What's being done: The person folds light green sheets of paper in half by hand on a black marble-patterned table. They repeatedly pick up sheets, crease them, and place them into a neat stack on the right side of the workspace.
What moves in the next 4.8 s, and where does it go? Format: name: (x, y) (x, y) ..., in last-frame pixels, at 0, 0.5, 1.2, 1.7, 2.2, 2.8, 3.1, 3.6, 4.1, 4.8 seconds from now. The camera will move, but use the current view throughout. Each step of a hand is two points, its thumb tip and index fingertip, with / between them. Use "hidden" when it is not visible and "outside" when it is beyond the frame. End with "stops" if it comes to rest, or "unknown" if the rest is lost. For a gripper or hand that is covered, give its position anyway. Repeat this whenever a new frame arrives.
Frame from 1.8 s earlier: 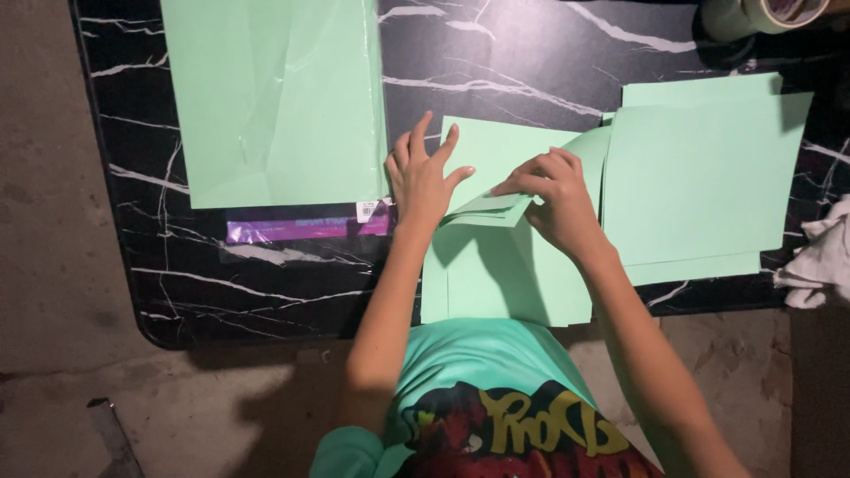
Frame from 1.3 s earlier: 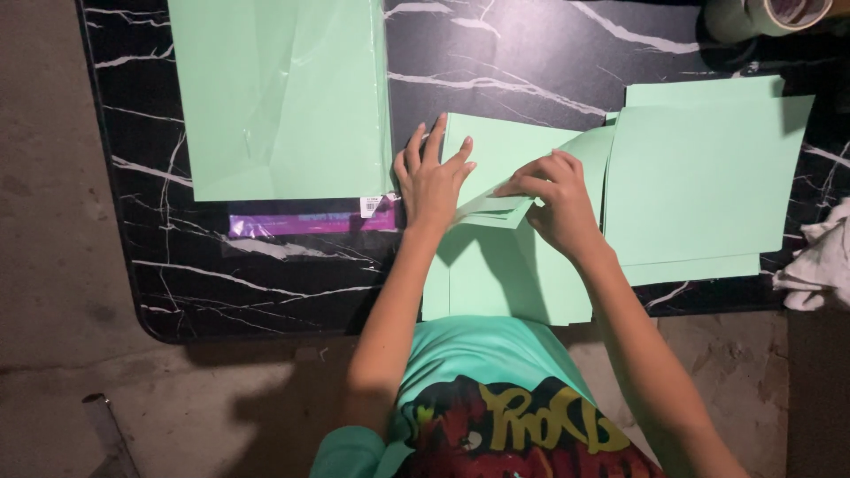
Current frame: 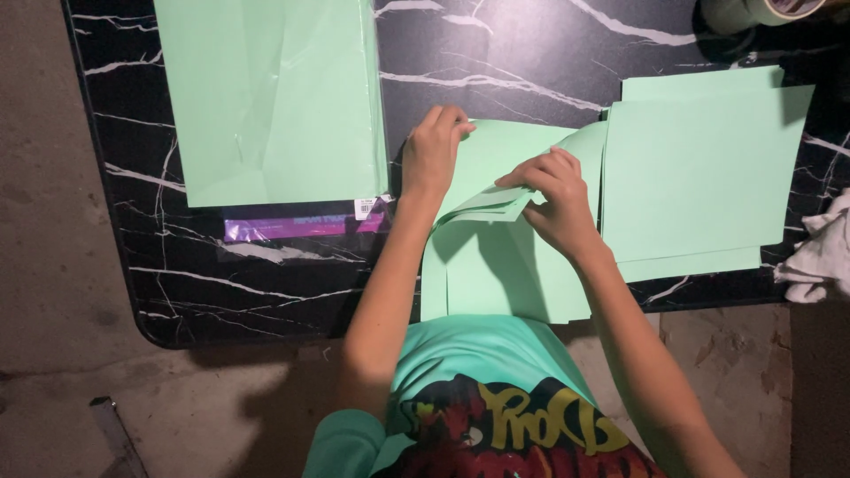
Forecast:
left hand: (469, 126)/(461, 122) (475, 141)/(468, 132) (488, 165)/(488, 143) (464, 143)/(476, 126) (462, 147)/(443, 113) (459, 140)/(454, 134) (457, 147)/(457, 130) (491, 184)/(482, 152) (462, 150)/(459, 142) (468, 149)/(452, 143)
right hand: (524, 202)/(505, 183) (516, 199)/(513, 184) (517, 198)/(508, 179) (523, 198)/(502, 180) (528, 194)/(508, 182) (518, 191)/(507, 167) (524, 198)/(500, 175) (522, 190)/(505, 160) (536, 141)/(522, 129) (505, 160)/(509, 158)

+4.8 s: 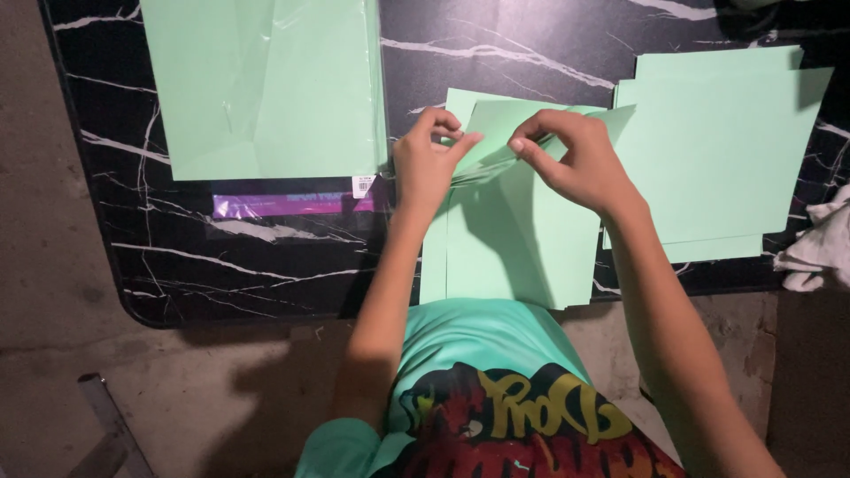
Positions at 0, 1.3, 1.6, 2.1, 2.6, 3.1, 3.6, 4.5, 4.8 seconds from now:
left hand: (475, 132)/(458, 124) (465, 131)/(456, 122) (472, 137)/(471, 127) (478, 146)/(472, 125) (464, 137)/(461, 128) (473, 146)/(466, 138) (462, 137)/(460, 133) (472, 148)/(475, 134) (468, 126)/(460, 107)
right hand: (514, 143)/(518, 141) (512, 121)/(512, 124) (501, 119)/(503, 88) (513, 126)/(498, 111) (508, 152)/(516, 135) (509, 137)/(516, 124) (521, 154)/(524, 147) (512, 153)/(517, 104) (511, 155)/(523, 153)

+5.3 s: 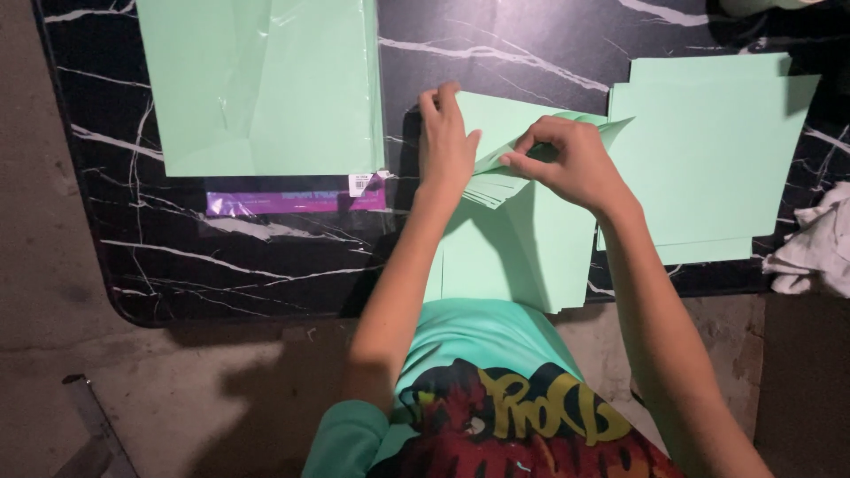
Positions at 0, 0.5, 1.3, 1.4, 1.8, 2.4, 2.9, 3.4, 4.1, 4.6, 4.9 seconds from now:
stack of light green paper sheets: (511, 208) (510, 208) (508, 211) (509, 211) (506, 213) (509, 205) (538, 214) (602, 200) (622, 126) (578, 100) (586, 91)
left hand: (478, 134)/(455, 88) (476, 134)/(466, 101) (487, 137)/(449, 80) (490, 139)/(453, 84) (487, 140)/(470, 103) (463, 143)/(460, 120) (464, 211)/(464, 190) (515, 251)/(476, 167) (488, 168)/(467, 158) (466, 175)/(460, 163) (466, 178)/(461, 170)
right hand: (504, 162)/(520, 158) (505, 160)/(519, 158) (505, 161)/(518, 152) (505, 161)/(516, 126) (508, 155)/(519, 136) (532, 127)/(546, 108) (626, 198)/(687, 152) (618, 241)/(645, 199) (583, 182)/(582, 178) (544, 190)/(547, 176) (546, 190)/(550, 178)

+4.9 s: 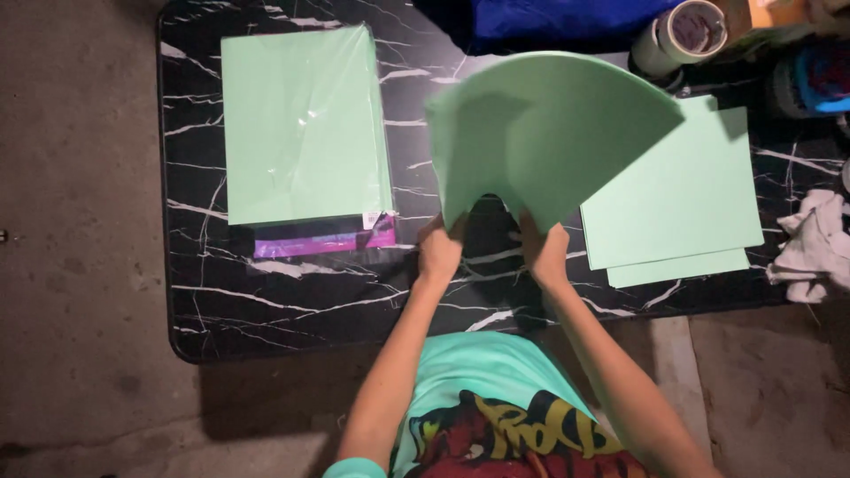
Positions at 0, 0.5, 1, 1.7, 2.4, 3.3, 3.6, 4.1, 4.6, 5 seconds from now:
stack of light green paper sheets: (534, 133) (492, 183) (488, 176) (521, 136) (544, 202) (558, 201) (564, 160) (552, 146) (565, 130) (539, 156)
left hand: (462, 212)/(457, 208) (462, 256)/(462, 255) (449, 178)/(415, 180) (479, 189)/(470, 176) (482, 212)/(462, 148) (506, 199)/(474, 183) (565, 197)/(518, 175) (530, 170)/(513, 159) (511, 174)/(501, 155) (493, 179)/(461, 164)
right hand: (525, 208)/(528, 201) (543, 241)/(538, 238) (549, 190)/(567, 181) (588, 170)/(578, 144) (594, 228)/(607, 200) (743, 175)/(662, 154) (687, 159)/(644, 153) (606, 168)/(595, 172) (576, 164)/(572, 161) (659, 176)/(623, 141)

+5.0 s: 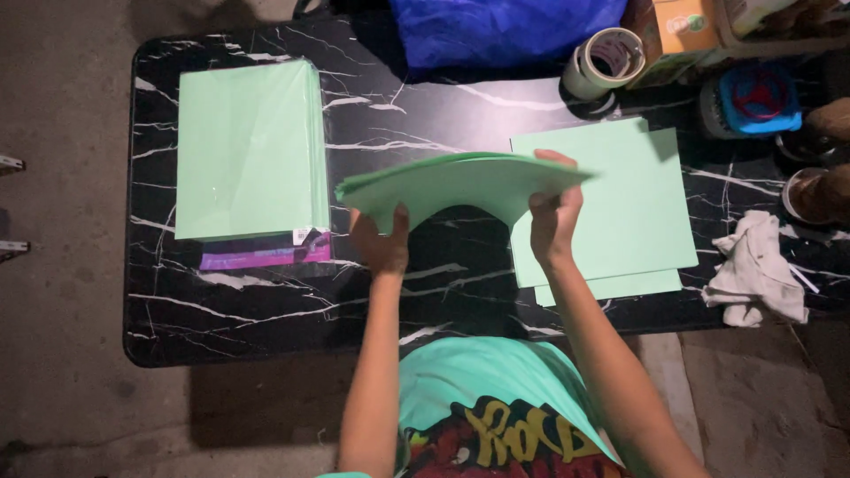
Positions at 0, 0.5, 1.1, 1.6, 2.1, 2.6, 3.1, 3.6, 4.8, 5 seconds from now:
stack of light green paper sheets: (462, 182) (460, 194) (441, 149) (430, 183) (436, 211) (411, 211) stops
left hand: (403, 206)/(381, 192) (407, 210)/(391, 188) (409, 205)/(394, 198) (414, 229)/(408, 235) (401, 273)/(403, 264) (401, 252)/(358, 242) (516, 199)/(509, 218) (531, 207)/(502, 210) (502, 147)/(500, 167) (504, 147)/(504, 171)
right hand: (543, 200)/(530, 166) (503, 199)/(527, 166) (501, 205)/(502, 190) (485, 228)/(487, 210) (507, 264)/(502, 228) (685, 221)/(704, 215) (688, 209)/(690, 214) (668, 212)/(683, 206) (655, 159)/(655, 149) (640, 159)/(636, 152)

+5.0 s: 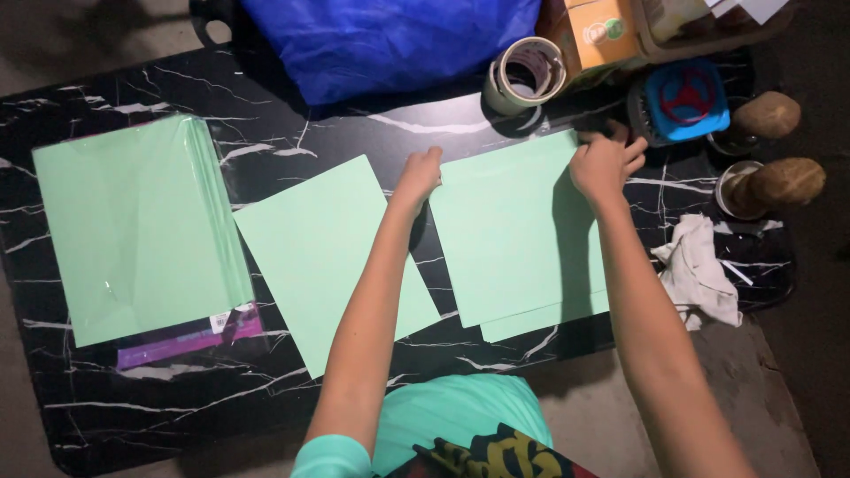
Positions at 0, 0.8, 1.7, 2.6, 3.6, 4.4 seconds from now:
left hand: (436, 150)/(441, 174) (440, 144)/(424, 149) (468, 165)/(460, 148) (487, 163)/(470, 134) (467, 336)/(452, 315) (476, 330)/(490, 283)
right hand: (584, 150)/(579, 141) (584, 151)/(584, 135) (615, 223)/(637, 203) (582, 308)/(613, 293) (596, 295)/(601, 290) (593, 297)/(604, 281)

